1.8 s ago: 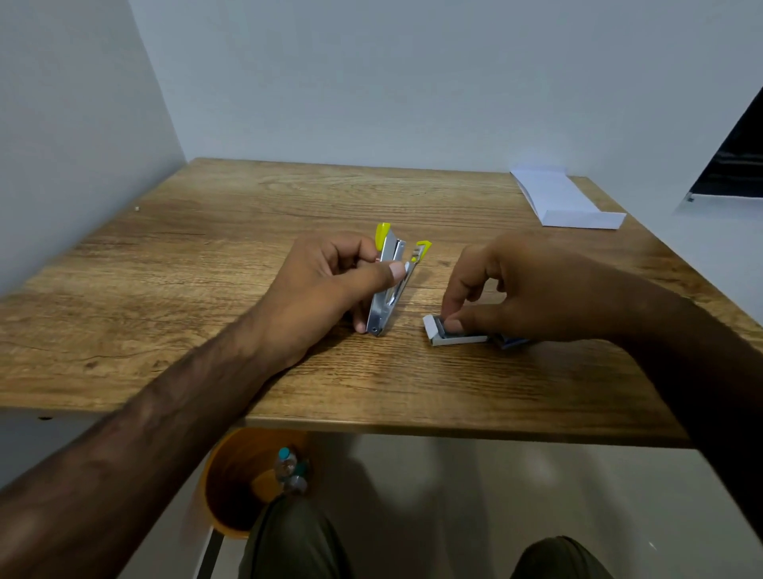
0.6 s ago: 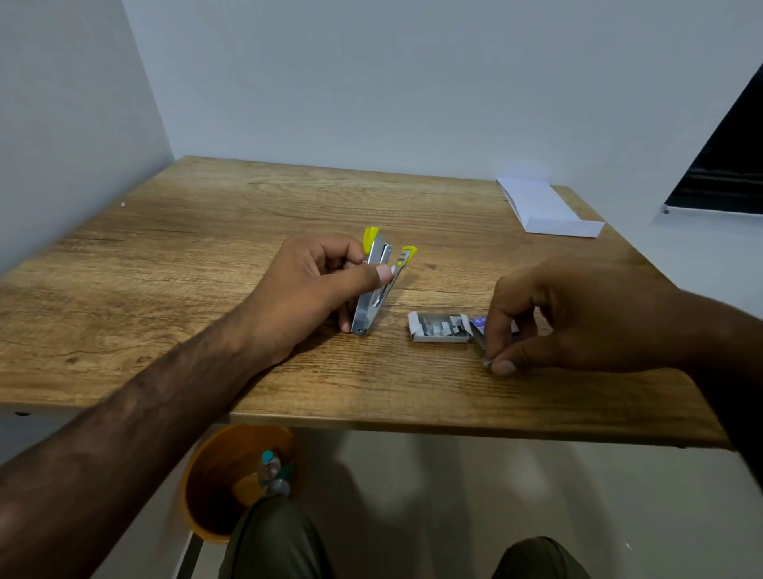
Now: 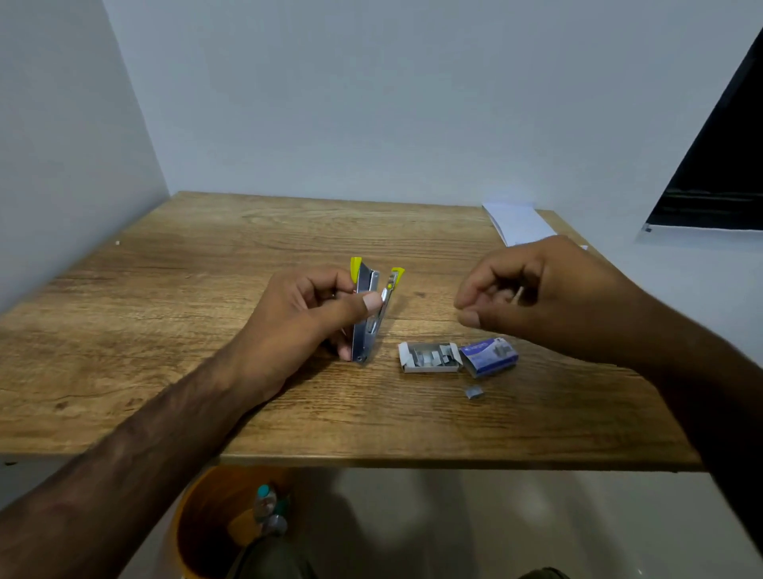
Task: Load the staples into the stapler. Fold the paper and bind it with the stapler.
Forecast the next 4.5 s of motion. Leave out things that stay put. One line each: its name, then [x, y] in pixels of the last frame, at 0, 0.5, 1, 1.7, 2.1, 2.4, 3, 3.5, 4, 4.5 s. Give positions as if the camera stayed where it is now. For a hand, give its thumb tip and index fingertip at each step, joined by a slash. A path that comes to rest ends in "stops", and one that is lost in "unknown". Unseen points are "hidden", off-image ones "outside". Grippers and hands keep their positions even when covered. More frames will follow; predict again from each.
metal stapler with yellow tips: [371, 310] [437, 253] [522, 253] [547, 267] [405, 315] [353, 336] [353, 352] stops
left hand: [376, 298]/[357, 315] [442, 261]/[445, 270] [515, 256]/[515, 274] [499, 231]/[518, 225] [451, 209]/[464, 211] [431, 215]/[442, 219] [454, 241]/[463, 237] [524, 258]/[533, 240] [535, 257]/[518, 266] [528, 260]/[528, 261]
right hand: [462, 318]/[462, 309] [422, 290]/[417, 248] [504, 267]/[506, 262] [545, 292]/[543, 266] [416, 337]/[392, 300] [363, 350]/[339, 326] [387, 316]/[375, 303] [582, 265]/[561, 236] [570, 254]/[555, 244] [566, 266]/[559, 276]

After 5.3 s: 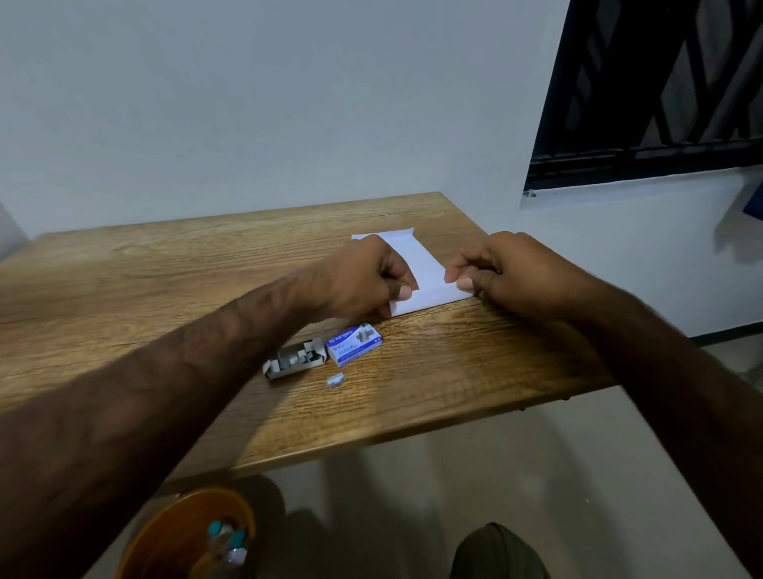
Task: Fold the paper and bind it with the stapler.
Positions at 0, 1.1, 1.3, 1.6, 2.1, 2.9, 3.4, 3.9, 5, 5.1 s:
metal stapler with yellow tips: [216, 366] [216, 366] [216, 366] [216, 366] [216, 366] [216, 366] [188, 383] [365, 240] [440, 280] [441, 278]
folded white paper: [414, 271] [408, 261] [403, 260] [401, 256] [395, 257] [297, 256] [295, 265] [322, 242] [397, 240] [400, 242]
left hand: [403, 288]/[412, 291] [397, 301]/[397, 304] [396, 293]/[395, 293] [410, 292]/[394, 300] [383, 292]/[387, 292] [249, 305]/[265, 313] [267, 303]/[273, 298] [298, 260]/[301, 252] [378, 265]/[374, 266] [376, 263]/[374, 266]
right hand: [462, 277]/[449, 281] [446, 283]/[440, 293] [443, 281]/[435, 287] [413, 291]/[411, 289] [426, 285]/[412, 287] [227, 354]/[217, 345] [177, 390]/[161, 360] [346, 239]/[326, 226] [419, 225]/[412, 263] [420, 223]/[412, 260]

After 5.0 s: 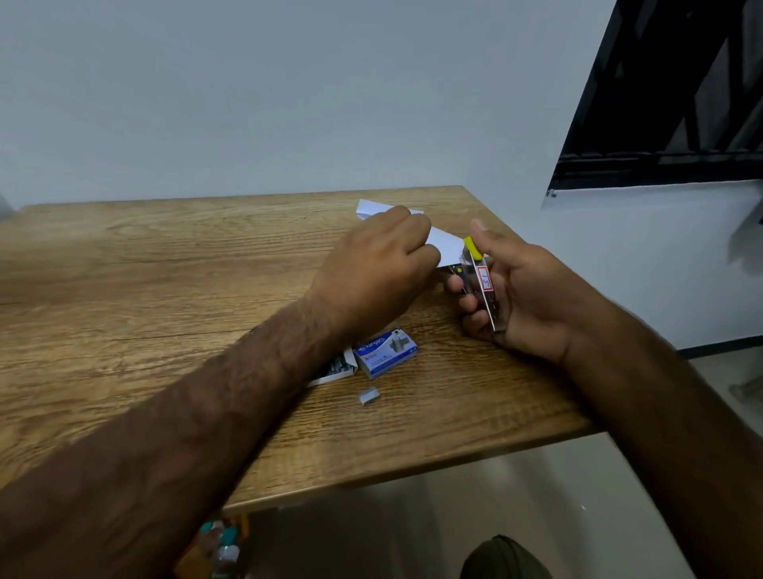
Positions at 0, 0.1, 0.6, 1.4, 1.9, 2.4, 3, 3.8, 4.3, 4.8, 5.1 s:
folded white paper: [432, 236] [435, 239] [424, 219] [424, 217] [432, 216] [432, 219] [447, 233] [445, 240] [439, 235] [431, 242] [415, 241]
left hand: [414, 264]/[410, 265] [412, 262]/[410, 265] [406, 259]/[407, 266] [407, 260]/[406, 267] [419, 257]/[416, 260] [432, 253]/[422, 260] [426, 260]/[420, 267] [425, 257]/[418, 263] [426, 261]/[432, 243] [420, 264]/[430, 252] [422, 284]/[441, 271]
right hand: [466, 223]/[455, 264] [466, 220]/[456, 261] [461, 222]/[459, 254] [457, 226]/[459, 255] [466, 223]/[469, 248] [467, 216]/[468, 253] [453, 226]/[448, 262] [454, 226]/[451, 253] [462, 223]/[444, 259] [458, 229]/[429, 274] [455, 237]/[432, 280]

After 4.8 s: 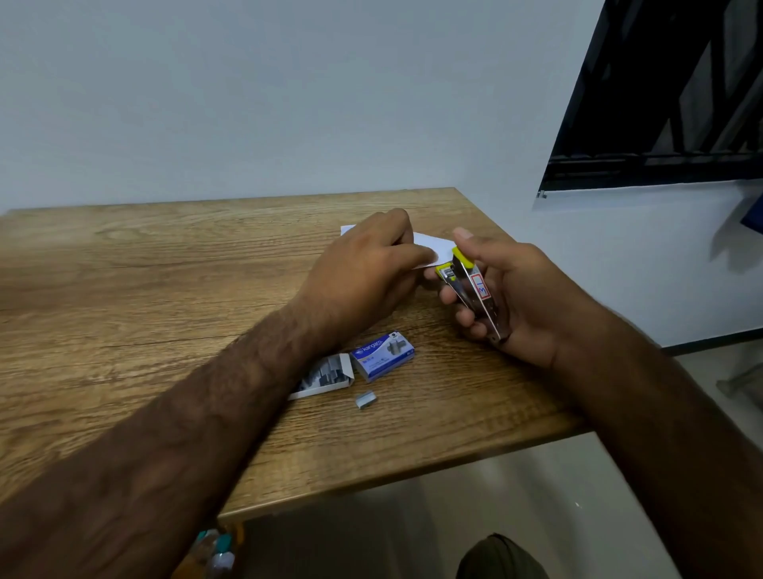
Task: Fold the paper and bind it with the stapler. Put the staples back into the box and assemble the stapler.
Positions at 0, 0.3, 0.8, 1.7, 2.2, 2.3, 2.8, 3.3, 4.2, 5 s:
metal stapler with yellow tips: [472, 293] [476, 301] [470, 271] [458, 236] [456, 226] [459, 224] [417, 253] [237, 329] [201, 388] [248, 389]
folded white paper: [424, 245] [409, 243] [409, 249] [427, 212] [420, 206] [422, 207] [421, 216] stops
left hand: [414, 266]/[424, 255] [417, 287]/[435, 273] [420, 295]/[427, 281] [444, 260]/[424, 251] [445, 259]/[422, 232] [445, 260]/[419, 227] [361, 247]/[347, 229] [199, 292]/[226, 277] [168, 322]/[206, 309] [316, 406]/[313, 358]
right hand: [452, 231]/[423, 277] [449, 239]/[426, 282] [457, 278]/[437, 265] [449, 245]/[438, 239] [451, 237]/[435, 224] [456, 234]/[442, 213] [422, 276]/[408, 256] [258, 354]/[225, 314] [216, 380]/[199, 328] [353, 411]/[339, 398]

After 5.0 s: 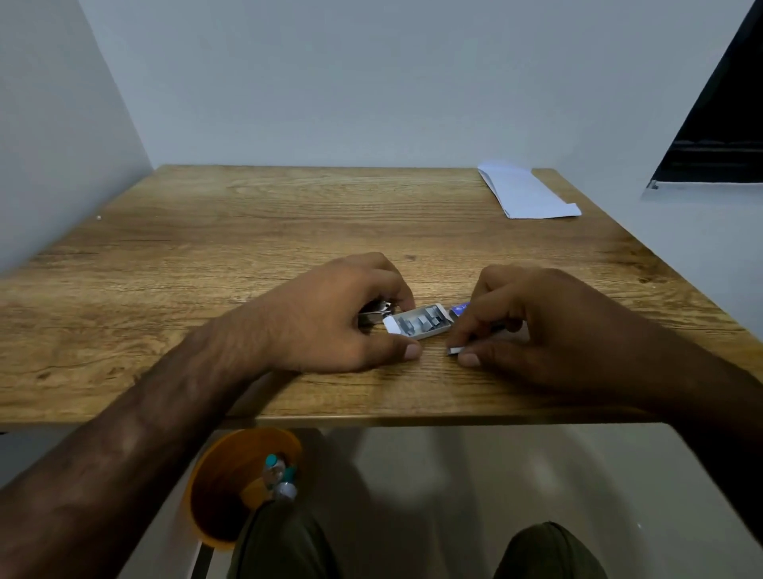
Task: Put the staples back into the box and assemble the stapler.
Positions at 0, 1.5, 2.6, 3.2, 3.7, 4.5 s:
small strip of staples: [455, 351] [410, 322] hidden hidden hidden hidden
white inner tray of the staple box: [420, 322] [417, 320] [430, 329] [436, 332] stops
blue staple box sleeve: [460, 310] hidden [490, 322] [489, 332] [473, 334] [473, 334]
left hand: [423, 347]/[418, 308] [422, 341]/[410, 314] [426, 342]/[424, 324] [436, 341]/[431, 323] [450, 354]/[447, 305] [441, 336]/[442, 325]
right hand: [456, 357]/[444, 344] [418, 330]/[400, 300] [495, 339]/[476, 305] [490, 352]/[471, 317] [470, 350]/[455, 315] [470, 352]/[454, 317]

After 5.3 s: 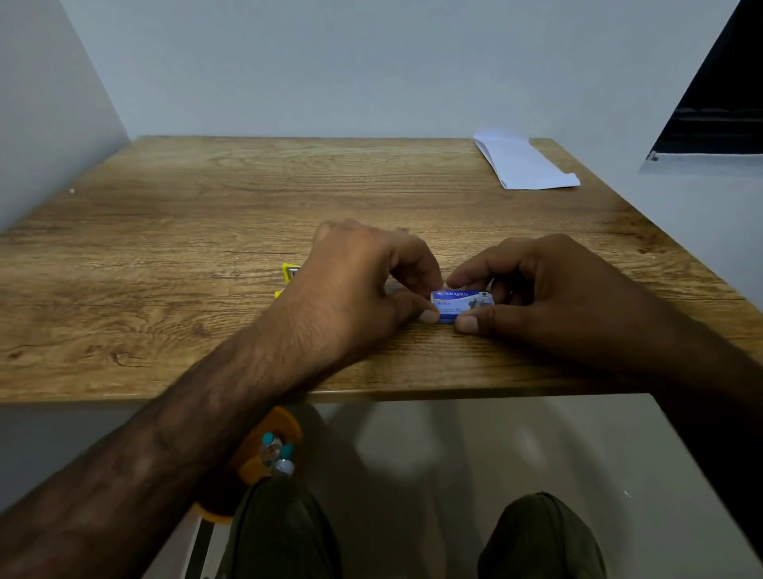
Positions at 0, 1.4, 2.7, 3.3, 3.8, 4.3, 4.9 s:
metal stapler with yellow tips: [291, 276] [313, 295] [342, 302] [352, 291] [353, 231] [352, 174] [345, 149]
blue staple box sleeve: [463, 306] [341, 278] [348, 284] [351, 275] [351, 216] [351, 161] [345, 136]
left hand: [439, 309]/[438, 286] [330, 312]/[328, 266] [331, 315]/[323, 242] [334, 292]/[339, 253] [338, 232]/[338, 210] [340, 175]/[338, 157] [337, 146]/[332, 129]
right hand: [458, 326]/[444, 284] [343, 298]/[329, 270] [374, 313]/[352, 240] [382, 304]/[370, 268] [371, 231]/[368, 211] [360, 174]/[361, 156] [357, 144]/[356, 131]

